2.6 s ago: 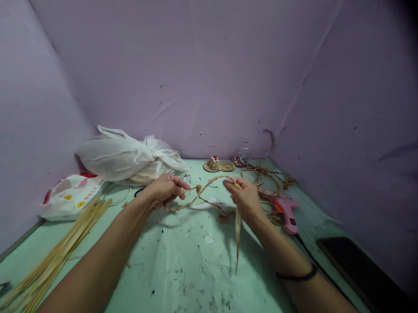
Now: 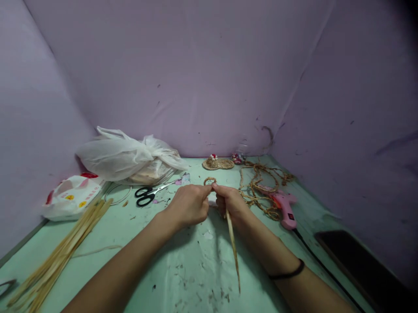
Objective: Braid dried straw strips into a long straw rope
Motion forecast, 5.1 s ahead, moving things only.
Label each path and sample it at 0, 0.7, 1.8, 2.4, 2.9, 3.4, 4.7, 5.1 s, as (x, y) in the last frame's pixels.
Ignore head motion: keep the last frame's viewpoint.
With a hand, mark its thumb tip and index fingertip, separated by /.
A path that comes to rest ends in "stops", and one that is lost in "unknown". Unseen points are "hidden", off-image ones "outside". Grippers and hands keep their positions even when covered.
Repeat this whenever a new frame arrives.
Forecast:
braided straw rope: (211, 181) (206, 196) (208, 185) (209, 187) (219, 200) (209, 184) (215, 211) (214, 217)
left hand: (205, 201)/(213, 197) (203, 192)/(211, 193) (205, 191)/(203, 194) (203, 196)/(202, 200) (212, 184)/(208, 184) (204, 177)/(206, 178) (208, 218)/(206, 225) (209, 222)/(208, 230)
right hand: (211, 183)/(219, 194) (206, 200)/(210, 202) (199, 196)/(198, 198) (210, 191)/(208, 188) (214, 187)/(219, 202) (211, 179)/(213, 186) (209, 188)/(213, 193) (211, 191)/(216, 199)

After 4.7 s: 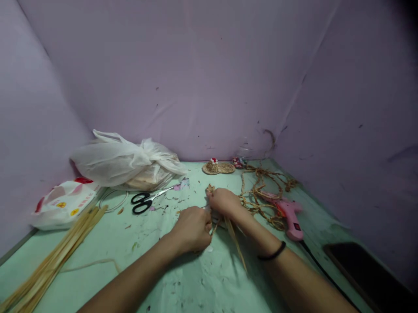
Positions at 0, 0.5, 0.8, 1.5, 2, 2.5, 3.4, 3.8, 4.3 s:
braided straw rope: (216, 219) (214, 227) (218, 230) (201, 216) (226, 231) (227, 229) (225, 231) (228, 232) (227, 236)
left hand: (208, 229)/(206, 236) (209, 233)/(208, 242) (207, 253)/(205, 257) (165, 197)/(165, 197) (224, 236)/(218, 230) unknown
right hand: (209, 194)/(213, 199) (211, 198)/(216, 206) (209, 193)/(214, 201) (219, 188)/(223, 195) (218, 183)/(225, 184) (214, 181)/(215, 183) (209, 204)/(207, 211) (212, 201)/(214, 208) (210, 202)/(209, 207)

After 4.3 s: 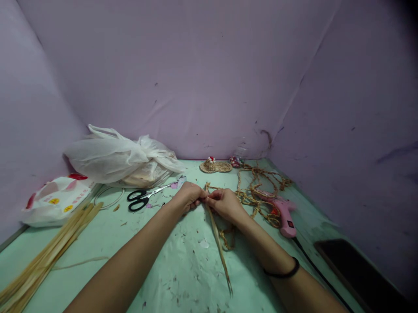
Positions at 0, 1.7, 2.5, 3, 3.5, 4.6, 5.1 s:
braided straw rope: (223, 233) (231, 229) (229, 224) (232, 229) (232, 230) (221, 230) (227, 228)
left hand: (208, 195)/(206, 198) (209, 191)/(212, 193) (208, 195)/(210, 198) (215, 199)/(217, 201) (214, 198)/(215, 198) unknown

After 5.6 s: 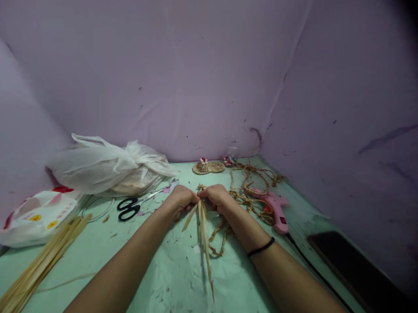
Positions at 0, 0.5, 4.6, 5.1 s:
braided straw rope: (219, 228) (220, 227) (213, 235) (212, 234)
left hand: (200, 200)/(197, 202) (200, 202)/(198, 203) (200, 209)/(198, 209) (201, 207)/(199, 207)
right hand: (196, 194)/(201, 195) (198, 205)/(201, 204) (206, 208)/(204, 209) (205, 210)/(204, 213)

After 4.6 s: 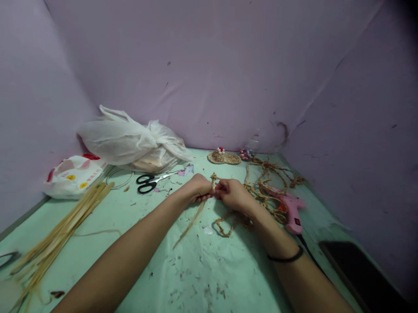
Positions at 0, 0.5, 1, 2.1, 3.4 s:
left hand: (213, 195)/(212, 195) (214, 193)/(213, 193) (214, 192)/(209, 192) (220, 204)/(219, 202) (215, 195)/(213, 194)
right hand: (219, 195)/(216, 195) (218, 197)/(216, 199) (222, 185)/(222, 189) (217, 194)/(217, 194) (219, 195)/(221, 198)

